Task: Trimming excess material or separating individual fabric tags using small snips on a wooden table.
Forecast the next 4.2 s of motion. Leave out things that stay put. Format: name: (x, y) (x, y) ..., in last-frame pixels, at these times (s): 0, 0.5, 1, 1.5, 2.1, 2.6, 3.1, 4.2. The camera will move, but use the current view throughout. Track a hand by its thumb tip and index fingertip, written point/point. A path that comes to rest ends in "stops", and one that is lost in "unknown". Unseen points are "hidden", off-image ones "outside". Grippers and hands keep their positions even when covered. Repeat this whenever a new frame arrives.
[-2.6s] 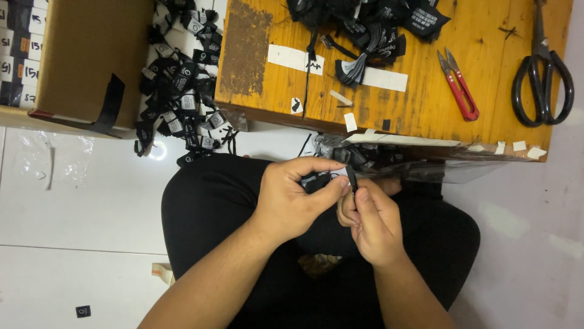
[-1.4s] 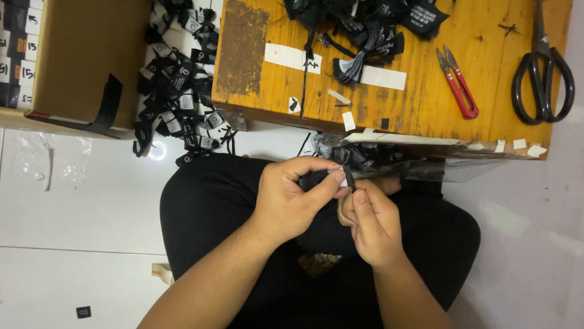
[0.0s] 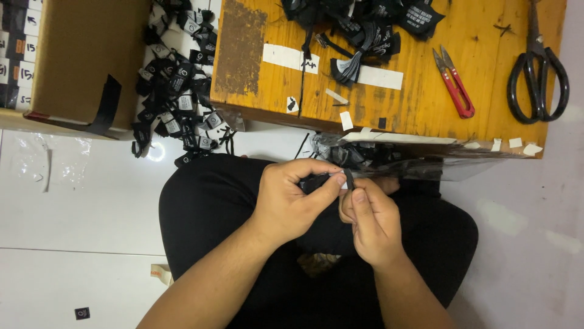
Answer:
bundle of black and white fabric tags: (325, 180) (324, 180) (325, 182) (325, 182) (325, 177) (322, 178) (316, 179) (339, 185)
small black snips with white label: (352, 186) (352, 185) (353, 188) (353, 188) (365, 190) (371, 199) (354, 217) (377, 190)
left hand: (342, 179)/(340, 174) (340, 178)/(340, 173) (343, 181)/(342, 176) (344, 182)/(342, 178) (341, 178)/(343, 170) (335, 182)/(338, 176) (333, 189)/(336, 159) (341, 214)/(344, 148)
right hand: (361, 185)/(339, 211) (364, 186)/(335, 204) (361, 186)/(335, 204) (363, 187)/(335, 203) (371, 188)/(342, 191) (341, 191)/(348, 185) (322, 199)/(329, 194) (349, 193)/(359, 200)

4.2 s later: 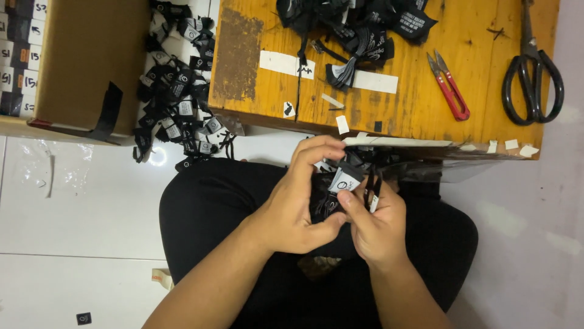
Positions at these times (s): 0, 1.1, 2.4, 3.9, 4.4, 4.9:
bundle of black and white fabric tags: (335, 187) (340, 186) (322, 180) (318, 185) stops
small black snips with white label: (373, 192) (389, 195) (363, 189) (375, 191) (368, 189) (356, 203)
left hand: (337, 216)/(339, 152) (340, 185)/(341, 190) (337, 173)/(340, 169) (336, 177)/(339, 181) (333, 177)/(335, 177) (334, 184)/(333, 180)
right hand: (346, 196)/(356, 202) (349, 193)/(364, 179) (328, 195)/(344, 177) (344, 191)/(344, 182) (370, 188)/(347, 180) (364, 199)/(336, 198)

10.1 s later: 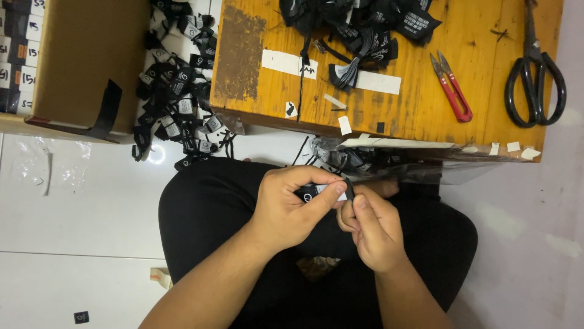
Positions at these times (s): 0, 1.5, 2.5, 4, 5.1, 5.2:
bundle of black and white fabric tags: (321, 192) (322, 192) (322, 191) (322, 190) (332, 192) (335, 192)
small black snips with white label: (353, 197) (354, 197) (352, 197) (369, 190) (371, 195) (377, 194)
left hand: (339, 191)/(339, 186) (339, 191)/(339, 189) (338, 190)/(340, 188) (340, 184)/(342, 182) (337, 210)/(308, 219) (342, 211)/(309, 220)
right hand: (359, 199)/(336, 206) (361, 197)/(339, 204) (358, 199)/(337, 208) (365, 192)/(349, 193) (344, 194)/(349, 180) (347, 194)/(353, 182)

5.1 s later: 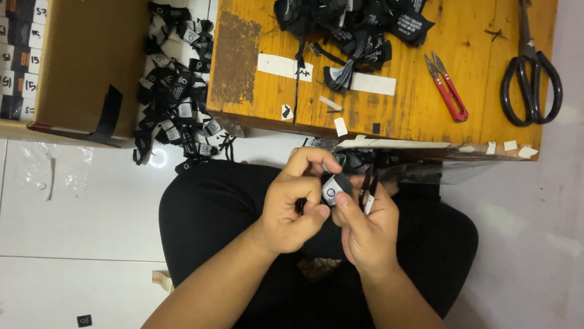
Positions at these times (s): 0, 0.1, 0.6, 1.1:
small black snips with white label: (369, 194) (374, 193) (382, 189) (384, 189)
left hand: (333, 209)/(304, 218) (338, 210)/(306, 220) (342, 190)/(334, 178) (343, 181)/(344, 167)
right hand: (341, 194)/(346, 179) (345, 193)/(350, 181) (354, 189)/(352, 179) (358, 187)/(354, 174)

